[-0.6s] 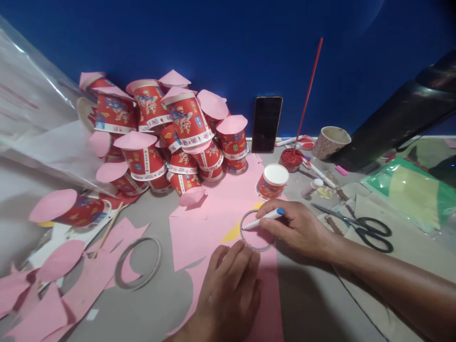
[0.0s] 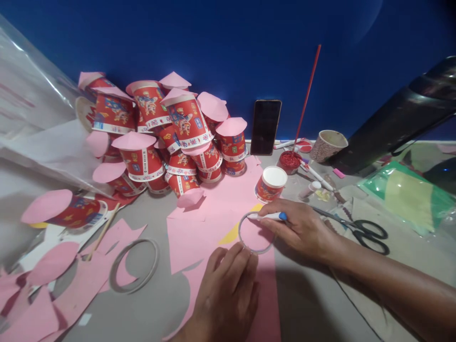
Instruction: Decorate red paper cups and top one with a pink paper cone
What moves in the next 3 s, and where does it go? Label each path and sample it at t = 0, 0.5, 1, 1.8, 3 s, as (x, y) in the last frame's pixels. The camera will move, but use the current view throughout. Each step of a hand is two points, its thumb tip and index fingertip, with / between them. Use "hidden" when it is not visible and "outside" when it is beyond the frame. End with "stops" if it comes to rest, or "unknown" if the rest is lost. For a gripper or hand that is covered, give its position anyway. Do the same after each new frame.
white marker with blue end: (269, 217) (274, 223) (255, 214) (314, 233) (306, 218)
thin grey tape ring: (256, 232) (256, 232) (255, 232) (257, 231) (183, 235)
left hand: (253, 274)/(260, 258) (253, 273)/(260, 259) (255, 274)/(261, 258) (248, 275)/(262, 263) (197, 258)/(184, 230)
right hand: (260, 220)/(257, 217) (267, 222)/(275, 228) (252, 220)/(262, 225) (303, 234)/(289, 228) (310, 242)/(303, 227)

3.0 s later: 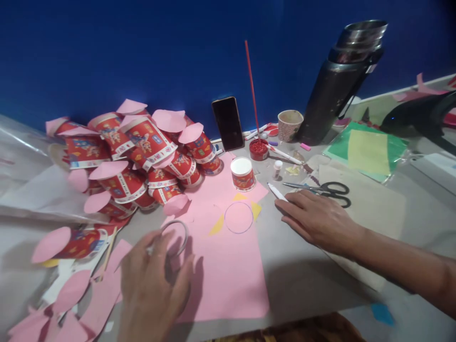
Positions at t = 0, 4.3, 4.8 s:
white marker with blue end: (279, 196) (271, 208) (271, 208)
pink paper sheet: (222, 263) hidden (157, 236)
black-handled scissors: (322, 191) (316, 180) (259, 195)
right hand: (285, 215)/(278, 204) (314, 201)/(301, 196) (241, 226)/(250, 207)

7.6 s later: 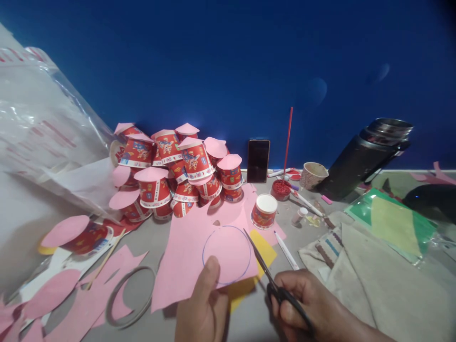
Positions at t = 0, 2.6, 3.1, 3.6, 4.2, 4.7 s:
pink paper sheet: (202, 255) (194, 258) (192, 260) (206, 289) (201, 268) (207, 269)
black-handled scissors: (273, 284) (271, 299) (269, 306) (276, 304) (268, 303) (272, 313)
left hand: (225, 268)/(215, 259) (211, 284)/(207, 266) (207, 274)/(211, 250) (215, 326)/(213, 306) (216, 283)/(210, 243) (215, 291)/(212, 261)
right hand: (266, 315)/(279, 320) (281, 332)/(284, 336) (275, 341)/outside (289, 329)/outside (278, 325)/outside outside

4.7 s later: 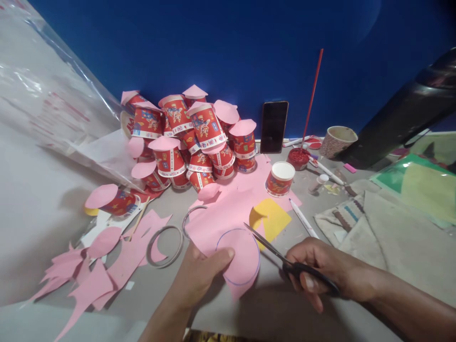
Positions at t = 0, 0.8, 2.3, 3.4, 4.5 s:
pink paper sheet: (224, 228) (225, 228) (227, 224) (232, 224) (237, 230)
black-handled scissors: (286, 262) (285, 262) (285, 268) (285, 271) (286, 276)
left hand: (233, 244)/(228, 222) (234, 246)/(230, 224) (228, 228)/(226, 215) (233, 234)/(235, 230) (236, 243)/(241, 245)
right hand: (298, 284)/(299, 292) (297, 286)/(299, 288) (293, 299)/(300, 297) (291, 303)/(303, 303) (288, 302)/(300, 306)

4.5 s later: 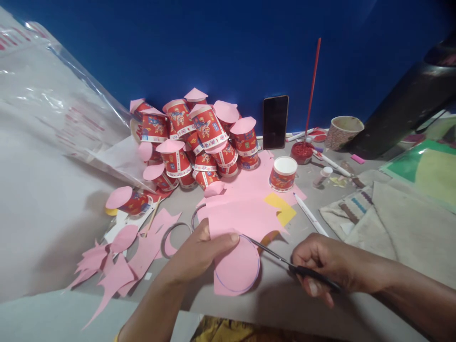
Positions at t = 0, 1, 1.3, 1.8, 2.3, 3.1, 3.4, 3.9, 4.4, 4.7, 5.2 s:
pink paper sheet: (241, 223) (245, 211) (250, 207) (253, 197) (255, 194) (254, 193) (257, 193) (259, 193) (266, 196) (269, 194) (271, 198)
black-handled scissors: (291, 266) (290, 260) (288, 256) (291, 251) (293, 249) (294, 249) (294, 250) (297, 255) (296, 255) (296, 254) (297, 259)
pink paper circle with blue outline: hidden hidden (235, 241) (239, 235) (243, 232) (243, 234) (243, 236) (242, 240) (243, 243) (242, 242) (240, 246)
left hand: (240, 236)/(245, 237) (234, 233)/(232, 244) (232, 226)/(232, 243) (235, 212)/(229, 235) (240, 211)/(237, 229) (242, 213)/(239, 226) (243, 214)/(239, 231) (245, 217)/(236, 235) (248, 222)/(237, 240) (248, 220)/(233, 242) (247, 224)/(232, 247)
right hand: (292, 290)/(305, 294) (290, 282)/(305, 286) (290, 286)/(303, 282) (296, 287)/(306, 281) (298, 283)/(305, 278) (300, 283)/(307, 279) (301, 284)/(310, 280) (303, 292)/(314, 284) (307, 292)/(313, 285) (304, 290)/(314, 284) (299, 288)/(312, 284)

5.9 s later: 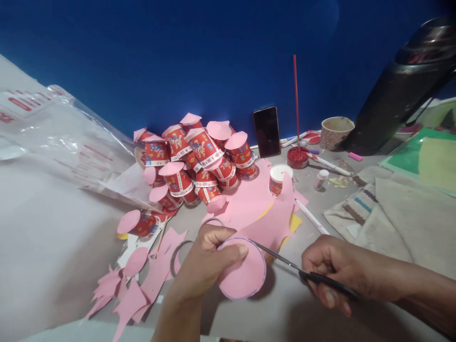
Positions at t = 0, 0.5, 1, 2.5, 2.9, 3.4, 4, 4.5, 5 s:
pink paper sheet: (274, 220) (278, 228) (282, 239) (295, 224) (295, 224) (295, 224) (278, 239) stops
black-handled scissors: (302, 272) (302, 274) (305, 281) (297, 265) (298, 266) (299, 268) (325, 324) (319, 222) (310, 222)
pink paper circle with blue outline: (242, 268) (244, 272) (244, 282) (244, 258) (242, 259) (244, 262) (171, 323) (262, 269) (291, 253)
left hand: (249, 246)/(231, 269) (253, 252)/(227, 271) (254, 265)/(228, 277) (244, 240)/(243, 252) (244, 241)/(243, 252) (245, 245)/(241, 259) (176, 339)/(190, 338) (272, 256)/(260, 269) (297, 252)/(288, 260)
right hand: (303, 298)/(322, 303) (305, 302)/(323, 303) (310, 314)/(325, 309) (306, 303)/(316, 293) (305, 302)/(320, 291) (304, 303)/(319, 293) outside (337, 285)/(298, 244) (300, 250)/(302, 232)

